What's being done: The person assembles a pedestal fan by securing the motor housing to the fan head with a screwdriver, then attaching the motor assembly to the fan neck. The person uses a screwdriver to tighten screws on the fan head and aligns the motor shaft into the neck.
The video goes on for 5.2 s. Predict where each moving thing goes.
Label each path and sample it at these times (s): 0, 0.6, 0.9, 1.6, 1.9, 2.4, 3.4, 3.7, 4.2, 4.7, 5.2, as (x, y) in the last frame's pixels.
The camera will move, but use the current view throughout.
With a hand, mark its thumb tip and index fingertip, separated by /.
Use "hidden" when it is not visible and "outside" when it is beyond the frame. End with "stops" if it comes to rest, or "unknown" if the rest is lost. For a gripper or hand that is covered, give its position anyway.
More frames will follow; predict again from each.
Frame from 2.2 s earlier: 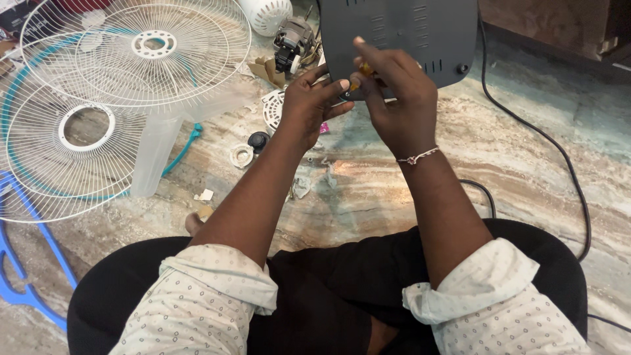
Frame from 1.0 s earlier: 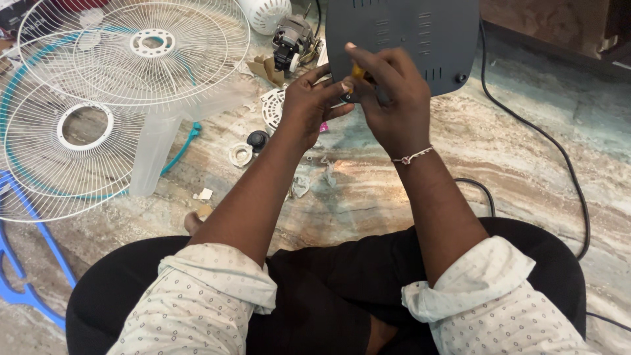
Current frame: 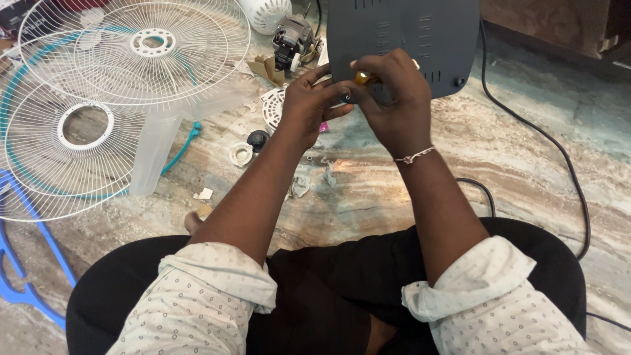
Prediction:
teal fan stand with dark base plate: (404, 40) (405, 43) (403, 43) (402, 44) (402, 44) (402, 44) (395, 50) (404, 62) stops
yellow-handled screwdriver: (362, 78) (363, 80) (359, 79) (353, 79) (354, 80) (356, 82) (346, 87) (349, 84) (344, 86) (352, 88) (341, 98)
left hand: (346, 84)/(340, 66) (347, 84)/(339, 67) (345, 87)/(338, 67) (341, 83)/(336, 66) (342, 81)/(338, 64) (340, 80)/(337, 66) (327, 65)/(331, 61) (335, 68)/(340, 64) (328, 70)/(333, 54) stops
right hand: (346, 86)/(357, 65) (349, 85)/(351, 59) (358, 81)/(350, 54) (346, 94)/(344, 60) (351, 88)/(345, 57) (349, 89)/(351, 72) (353, 93)/(342, 54) (355, 89)/(345, 47) (343, 94)/(338, 56) (339, 96)/(343, 70) (339, 99)/(334, 82)

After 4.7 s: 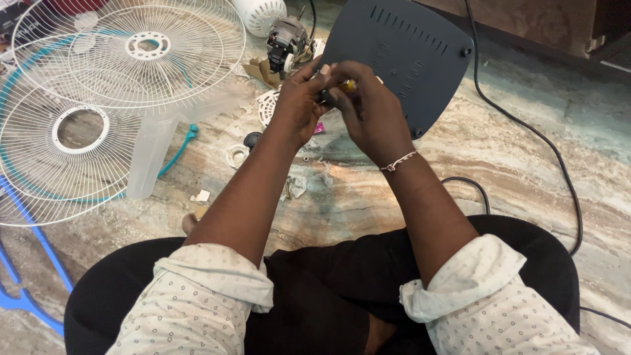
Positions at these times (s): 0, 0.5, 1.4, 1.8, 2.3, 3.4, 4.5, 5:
teal fan stand with dark base plate: (397, 63) (396, 65) (394, 71) (394, 77) (392, 83) (388, 88) stops
yellow-handled screwdriver: (346, 87) (335, 97) (340, 96) (332, 107) hidden (336, 118) (334, 118) (332, 125)
left hand: (325, 70)/(325, 57) (326, 67)/(324, 56) (328, 72)/(329, 61) (339, 76)/(335, 61) (346, 88)/(345, 63) (340, 89)/(335, 64) (335, 87)/(337, 74) (331, 88)/(332, 75)
right hand: (333, 95)/(337, 69) (333, 98)/(328, 81) (326, 98)/(338, 91) (338, 114)/(343, 123) (339, 112)/(351, 130) (340, 121)/(327, 127) (342, 120)/(339, 129) (334, 122)/(330, 131)

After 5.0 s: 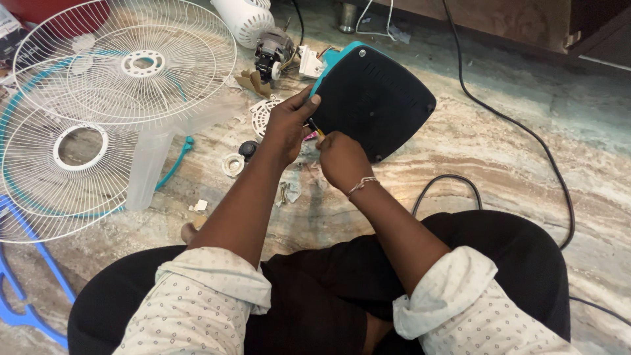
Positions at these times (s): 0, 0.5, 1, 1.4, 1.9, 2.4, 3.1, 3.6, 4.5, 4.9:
right hand: (320, 131)/(318, 140) (323, 134)/(319, 142) (320, 127)/(312, 138) (326, 134)/(310, 138) (324, 140)/(329, 145) (326, 139)/(316, 148) (319, 138)/(327, 146) (323, 140)/(313, 145) (321, 147)/(322, 147) (319, 135)/(308, 140)

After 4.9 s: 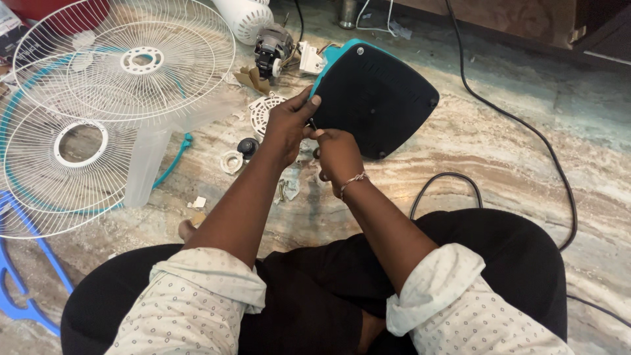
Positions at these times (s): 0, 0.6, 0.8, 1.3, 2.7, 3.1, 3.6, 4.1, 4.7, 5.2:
teal fan stand with dark base plate: (373, 98) (372, 98) (374, 98) (375, 98) (373, 107) (385, 107) (409, 105) stops
yellow-handled screwdriver: (317, 130) (319, 133) (319, 130) (320, 128) (328, 163) (335, 180) stops
left hand: (317, 99)/(317, 88) (316, 100)/(317, 88) (320, 101)/(319, 87) (322, 100)/(321, 87) (315, 130)/(314, 102) (321, 137)/(326, 112) (341, 160)/(358, 152) (339, 155)/(357, 143) (321, 124)/(325, 117) (296, 102)/(300, 93)
right hand: (320, 132)/(309, 137) (321, 129)/(302, 131) (321, 130)/(323, 129) (322, 132)/(318, 131) (333, 163)/(334, 161) (330, 166)/(344, 160) (341, 170)/(354, 164) (327, 162)/(325, 141) (327, 138)/(351, 122) (357, 102)/(354, 114)

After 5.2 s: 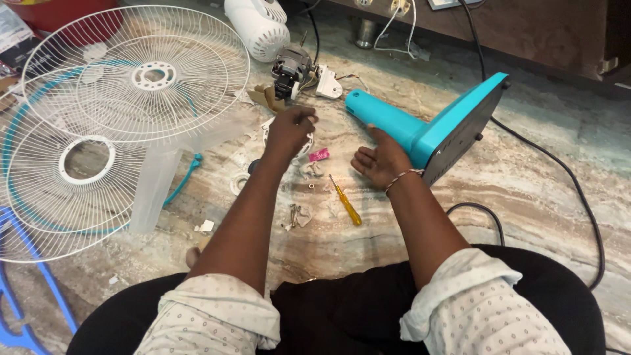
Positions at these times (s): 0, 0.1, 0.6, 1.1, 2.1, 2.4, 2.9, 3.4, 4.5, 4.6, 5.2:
teal fan stand with dark base plate: (434, 130) (434, 130) (437, 123) (443, 112) (447, 113) (451, 110) (463, 103) (465, 95) stops
metal fan motor with white bracket: (293, 72) (293, 72) (297, 66) (296, 70) (301, 87) (301, 84) (298, 73) (294, 74) stops
left hand: (309, 123)/(313, 114) (300, 107)/(300, 98) (315, 79)/(282, 53) (306, 92)/(267, 62) (311, 86)/(292, 91) (308, 82)/(297, 88) (298, 72)/(294, 74) (292, 71)/(290, 74) stops
right hand: (372, 125)/(368, 136) (384, 117)/(376, 142) (404, 118)/(395, 125) (407, 114)/(399, 124) (413, 117)/(409, 123) (420, 117)/(415, 122) (430, 115)/(418, 113) (422, 121)/(417, 107) stops

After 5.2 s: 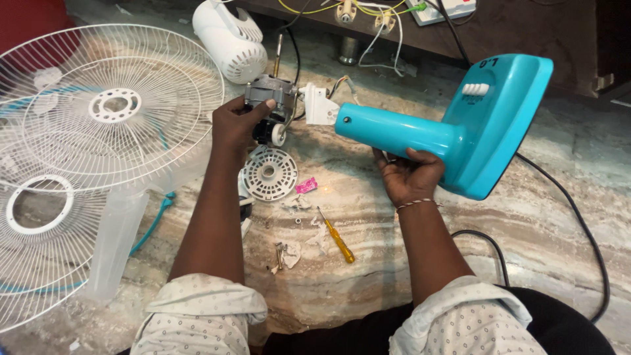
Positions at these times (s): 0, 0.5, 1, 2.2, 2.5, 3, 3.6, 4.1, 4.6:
teal fan stand with dark base plate: (465, 132) (472, 128) (468, 133) (458, 126) (450, 117) (478, 107) stops
metal fan motor with white bracket: (271, 105) (275, 123) (277, 131) (263, 139) (279, 151) (267, 152) (264, 148) stops
left hand: (272, 105)/(267, 102) (283, 137)/(271, 108) (285, 142)/(274, 114) (248, 125)/(256, 125) (265, 132)/(275, 136) (249, 138)/(257, 138) (248, 139)/(251, 134) (252, 138)/(249, 126) (246, 138)/(248, 124)
right hand: (411, 150)/(407, 132) (421, 148)/(415, 127) (420, 152)/(410, 129) (448, 135)/(420, 129) (432, 125)/(409, 124) (435, 118)/(417, 110) (425, 123)/(414, 110) stops

